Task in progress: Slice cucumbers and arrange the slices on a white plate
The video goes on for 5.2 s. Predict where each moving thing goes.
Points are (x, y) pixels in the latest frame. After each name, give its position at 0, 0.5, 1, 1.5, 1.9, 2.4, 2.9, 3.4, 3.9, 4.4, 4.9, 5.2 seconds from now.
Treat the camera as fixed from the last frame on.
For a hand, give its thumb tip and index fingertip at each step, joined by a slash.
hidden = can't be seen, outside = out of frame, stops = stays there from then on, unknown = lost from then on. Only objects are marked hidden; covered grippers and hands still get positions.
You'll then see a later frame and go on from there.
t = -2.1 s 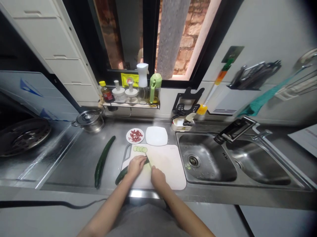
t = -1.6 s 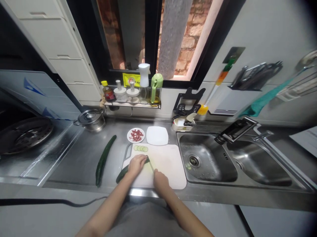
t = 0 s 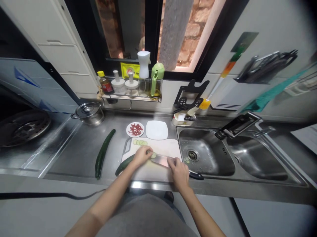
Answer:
kitchen knife with black handle: (164, 162) (166, 162) (167, 162) (169, 156) (159, 155) (153, 156) (151, 157) stops
cucumber slice: (153, 155) (147, 144) stops
left hand: (151, 153)/(152, 152) (146, 143)/(145, 143) (146, 143)/(145, 142) (135, 144)/(135, 143) (141, 152)/(141, 152) (145, 153)/(147, 152) stops
right hand: (174, 166)/(168, 159) (176, 169)/(170, 160) (177, 170)/(171, 161) (173, 163)/(171, 163) (162, 161)/(161, 163) (157, 163)/(157, 163) (156, 165)/(155, 164) (154, 162)/(152, 161) (157, 168)/(154, 165) (156, 165)/(153, 163) stops

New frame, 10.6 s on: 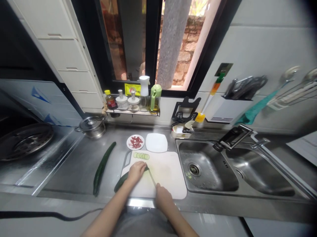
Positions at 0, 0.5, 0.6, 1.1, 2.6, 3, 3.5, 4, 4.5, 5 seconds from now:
kitchen knife with black handle: (153, 178) (160, 173) (161, 168) (165, 168) (166, 178) (166, 176) (165, 176) (160, 169) (158, 169) (162, 168)
partly cut cucumber: (126, 177) (126, 175) (127, 176) (139, 167) stops
cucumber slice: hidden (153, 164) (153, 161) (153, 164) (149, 158) stops
left hand: (145, 165)/(147, 165) (143, 161)/(144, 159) (142, 159)/(143, 157) (152, 165)/(152, 159) (147, 158)/(147, 156) (146, 158)/(147, 156) (146, 158)/(148, 156) (140, 160)/(140, 159) (145, 159)/(146, 156) (147, 157)/(149, 155)
right hand: (161, 194)/(157, 188) (168, 180)/(164, 177) (171, 177)/(166, 171) (174, 173)/(168, 164) (176, 184)/(171, 177) (175, 182)/(171, 175) (173, 180)/(170, 176) (168, 175)/(165, 176) (166, 173)/(164, 174) (169, 174)/(168, 175)

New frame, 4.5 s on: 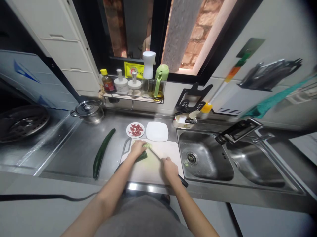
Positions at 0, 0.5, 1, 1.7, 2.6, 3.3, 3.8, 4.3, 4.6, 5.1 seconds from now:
kitchen knife with black handle: (158, 157) (162, 157) (162, 158) (161, 157) (152, 158) (150, 159) stops
partly cut cucumber: (137, 159) (137, 159) (137, 159) (137, 159) (128, 165) (126, 166) stops
left hand: (145, 147)/(146, 144) (147, 146)/(149, 144) (147, 142)/(148, 143) (141, 147)/(142, 147) (143, 157)/(144, 153) stops
right hand: (166, 162)/(163, 163) (168, 163)/(167, 164) (169, 164)/(167, 165) (167, 165)/(165, 166) (156, 166)/(155, 167) (153, 165)/(152, 167) (154, 167)/(152, 166) (151, 161)/(150, 161) (154, 168)/(152, 167) (153, 166)/(150, 164)

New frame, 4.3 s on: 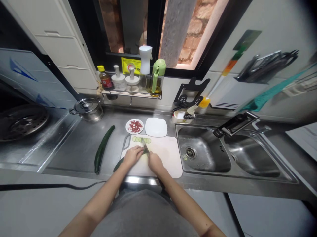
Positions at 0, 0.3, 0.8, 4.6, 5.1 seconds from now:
right hand: (150, 156)/(149, 155) (154, 162)/(152, 161) (153, 160)/(150, 158) unknown

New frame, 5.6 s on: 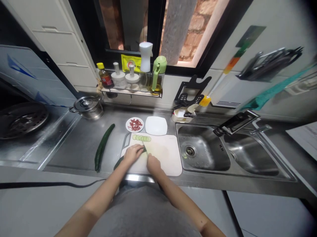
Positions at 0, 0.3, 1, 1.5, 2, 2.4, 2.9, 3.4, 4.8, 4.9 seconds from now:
kitchen knife with black handle: hidden (146, 151) (149, 158) (155, 158) (160, 157) (163, 158) (163, 156) (167, 156) (157, 151) (155, 152)
cucumber slice: hidden hidden hidden (149, 151) (151, 152) (154, 154) (154, 155) (152, 140) stops
left hand: (143, 149)/(144, 147) (142, 150)/(144, 147) (143, 150)/(144, 147) (140, 145)/(141, 143) (151, 150)/(151, 147) (153, 148)/(153, 148) (155, 151)/(154, 151) (149, 138)/(150, 137) (143, 147)/(144, 147) (143, 148)/(144, 147)

